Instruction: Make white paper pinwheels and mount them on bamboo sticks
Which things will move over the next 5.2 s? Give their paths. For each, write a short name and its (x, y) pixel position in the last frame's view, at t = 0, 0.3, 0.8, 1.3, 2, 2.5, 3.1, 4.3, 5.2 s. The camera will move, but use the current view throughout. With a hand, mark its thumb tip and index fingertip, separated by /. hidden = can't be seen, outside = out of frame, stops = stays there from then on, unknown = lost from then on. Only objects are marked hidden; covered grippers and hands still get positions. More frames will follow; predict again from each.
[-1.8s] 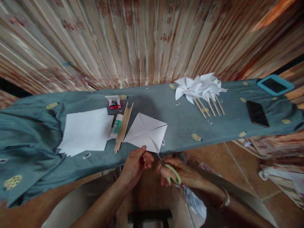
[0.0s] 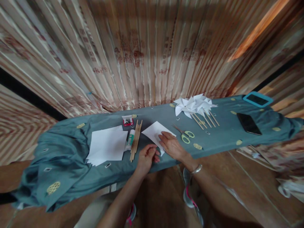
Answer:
green and white glue stick: (130, 140) (130, 140) (129, 136) (148, 137) (157, 130) (167, 127) (166, 127) (161, 130) (158, 132)
left hand: (158, 147)/(157, 147) (138, 147)/(140, 143) (130, 142)/(128, 135) (150, 143)/(147, 136) (149, 132)/(146, 127) (148, 133)/(148, 132) (151, 134)/(155, 133) (160, 143)/(157, 137) (161, 145)/(157, 136)
right hand: (161, 141)/(158, 136) (162, 139)/(159, 134) (159, 140)/(155, 135) (153, 144)/(149, 142) (165, 130)/(163, 128) (172, 123)/(171, 125) (169, 123)/(169, 122) (163, 132)/(159, 125) (161, 132)/(156, 129)

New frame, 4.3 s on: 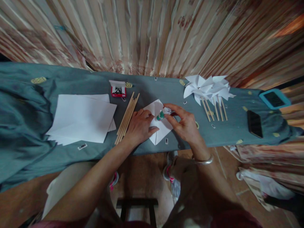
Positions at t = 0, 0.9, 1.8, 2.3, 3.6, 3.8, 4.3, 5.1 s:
green and white glue stick: (162, 114) (159, 116) (159, 116) (159, 114) (160, 114) (161, 115) (177, 104) (159, 114)
left hand: (156, 128)/(154, 120) (157, 130)/(154, 118) (157, 130)/(154, 118) (157, 130)/(154, 119) (157, 130)/(154, 120) (157, 130)/(154, 120) (156, 129)/(155, 119) (143, 106)/(148, 104)
right hand: (165, 117)/(162, 106) (163, 118)/(157, 111) (161, 118)/(155, 112) (158, 115)/(159, 107) (158, 116)/(159, 110) (159, 117)/(160, 109) (181, 104)/(182, 100) (167, 114)/(167, 113)

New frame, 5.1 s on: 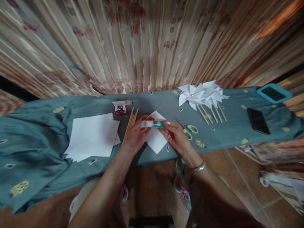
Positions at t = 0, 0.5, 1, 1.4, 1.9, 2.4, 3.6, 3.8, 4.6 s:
green and white glue stick: (156, 124) (151, 128) (144, 130) (129, 132) (120, 135) stops
left hand: (142, 119)/(147, 117) (142, 118)/(142, 115) (141, 121)/(139, 118) (131, 127)/(129, 128) (123, 132)/(118, 128) (157, 147)/(160, 140) stops
right hand: (163, 124)/(163, 122) (154, 130)/(157, 129) (148, 131)/(149, 131) (152, 133)/(151, 131) (165, 149)/(162, 138) (162, 151)/(160, 139) (164, 139)/(162, 141) (163, 137)/(161, 139) (163, 136)/(162, 136)

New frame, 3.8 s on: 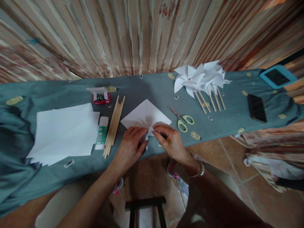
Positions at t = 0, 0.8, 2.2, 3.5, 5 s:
white paper square with diagonal cuts: (147, 120) (147, 120) (147, 120) (146, 119) (148, 126)
left hand: (146, 140)/(149, 132) (147, 141)/(151, 134) (148, 141)/(154, 133) (148, 142)/(153, 134) (135, 134)/(136, 119)
right hand: (154, 132)/(152, 134) (153, 130)/(153, 130) (152, 128)/(149, 130) (153, 123)/(146, 123) (163, 120)/(162, 112)

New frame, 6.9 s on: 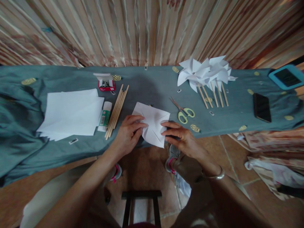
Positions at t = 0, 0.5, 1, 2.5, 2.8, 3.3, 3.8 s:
left hand: (141, 128)/(148, 128) (142, 127)/(149, 127) (142, 126)/(148, 124) (151, 130)/(152, 127) (152, 130)/(152, 127) (150, 126)/(152, 125) (148, 124)/(152, 122)
right hand: (165, 137)/(160, 136) (161, 129)/(157, 127) (160, 129)/(157, 124) (159, 128)/(155, 124) (164, 126)/(158, 122) (165, 117)/(163, 106) (164, 115)/(160, 108)

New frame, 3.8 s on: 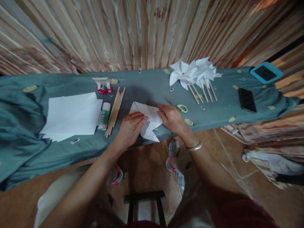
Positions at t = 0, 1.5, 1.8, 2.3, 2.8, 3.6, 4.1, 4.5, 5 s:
left hand: (145, 120)/(148, 119) (141, 123)/(127, 99) (130, 114)/(119, 94) (139, 118)/(144, 117) (136, 114)/(140, 113) (136, 115)/(140, 115) (137, 115)/(141, 116) (141, 120)/(145, 120) (143, 124)/(146, 123)
right hand: (159, 112)/(156, 106) (165, 113)/(163, 111) (165, 124)/(159, 122) (162, 127)/(157, 124) (157, 122)/(154, 123) (151, 120)/(147, 117) stops

